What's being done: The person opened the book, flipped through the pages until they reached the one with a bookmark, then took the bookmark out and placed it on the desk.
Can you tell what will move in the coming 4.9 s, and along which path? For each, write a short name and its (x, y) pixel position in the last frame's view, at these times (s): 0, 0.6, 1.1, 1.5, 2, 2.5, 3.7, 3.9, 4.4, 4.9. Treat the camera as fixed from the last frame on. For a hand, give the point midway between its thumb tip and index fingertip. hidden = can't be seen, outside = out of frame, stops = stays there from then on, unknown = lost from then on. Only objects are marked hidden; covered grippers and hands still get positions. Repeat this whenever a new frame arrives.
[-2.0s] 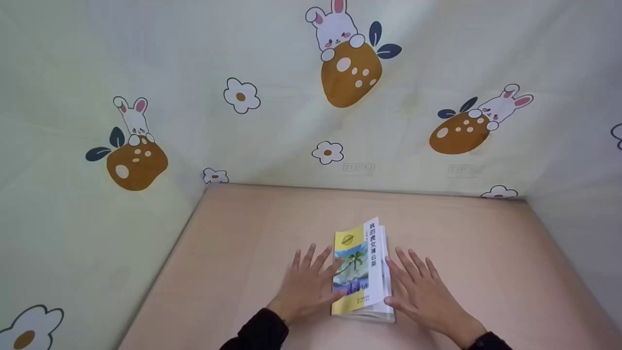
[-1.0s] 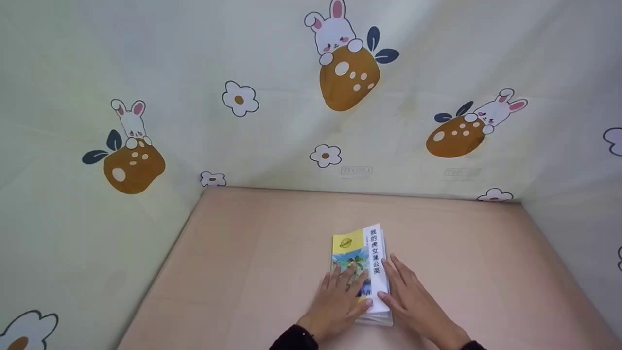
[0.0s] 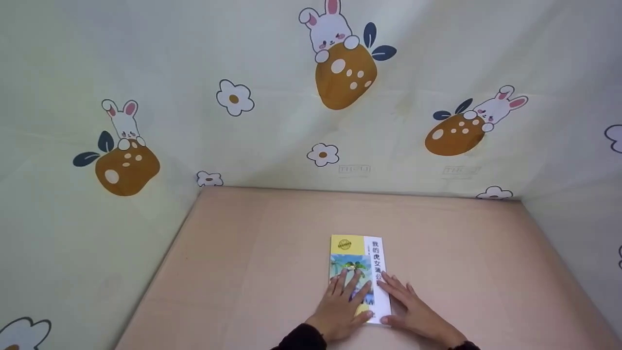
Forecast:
paperback book with yellow and white cover: (359, 279) (358, 280) (359, 278) (358, 278) (359, 277) (358, 277) (359, 276) (359, 275) (357, 277) (346, 276)
right hand: (376, 303) (374, 303) (380, 295) stops

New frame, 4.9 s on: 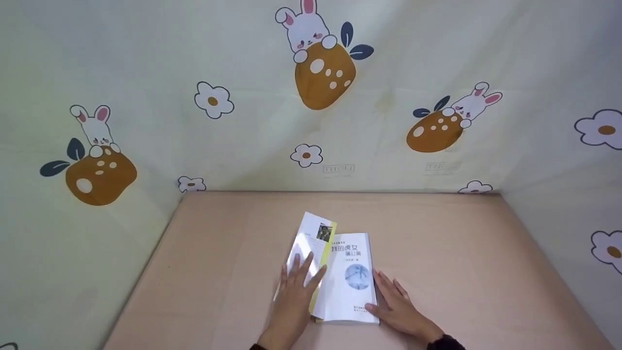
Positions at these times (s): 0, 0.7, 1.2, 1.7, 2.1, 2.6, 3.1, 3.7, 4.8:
left hand: (310, 287) (341, 294) (346, 298) (349, 299) (346, 302) (346, 301) (350, 307) (345, 303) (328, 295)

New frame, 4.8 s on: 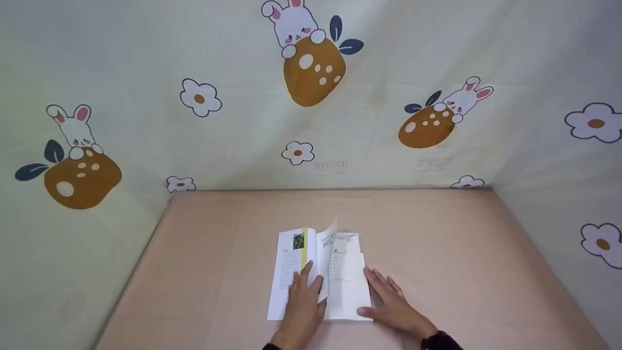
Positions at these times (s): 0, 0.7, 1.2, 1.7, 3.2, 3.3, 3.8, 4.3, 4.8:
left hand: (322, 294) (300, 290) (298, 292) (281, 307) (320, 301) (321, 300) (325, 291) stops

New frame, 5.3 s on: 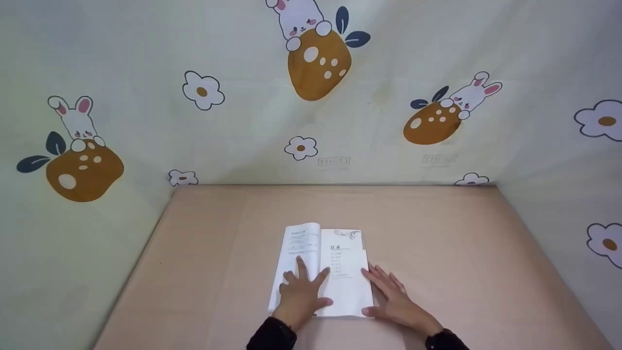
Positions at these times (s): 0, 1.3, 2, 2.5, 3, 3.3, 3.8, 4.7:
left hand: (326, 288) (327, 303) (313, 289) (297, 297) (289, 294) (293, 286) (311, 292) (323, 296)

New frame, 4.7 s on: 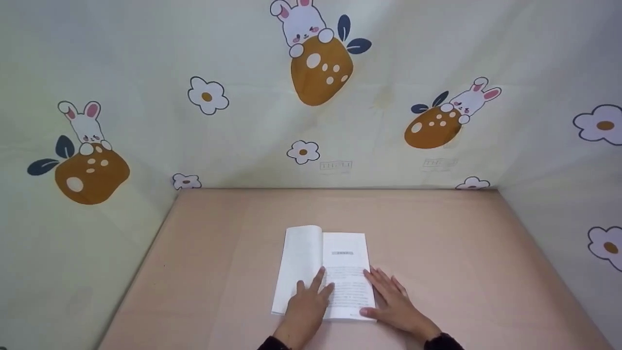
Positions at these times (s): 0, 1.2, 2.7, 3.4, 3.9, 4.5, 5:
left hand: (325, 299) (336, 302) (337, 299) (314, 291) (303, 293) (288, 296) (286, 286)

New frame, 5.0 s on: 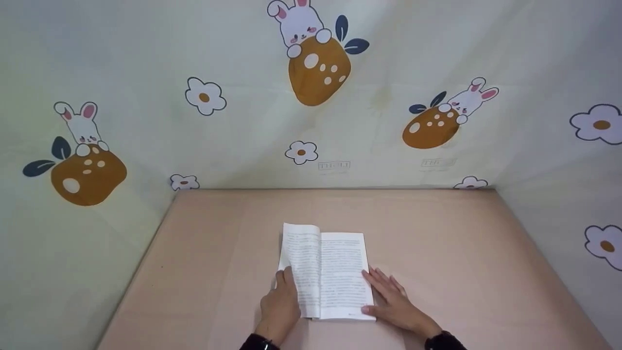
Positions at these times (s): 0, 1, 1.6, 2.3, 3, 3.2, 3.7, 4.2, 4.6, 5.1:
left hand: (285, 287) (310, 297) (321, 294) (322, 295) (326, 295) (326, 295) (325, 294) (324, 295) (326, 294) (329, 297)

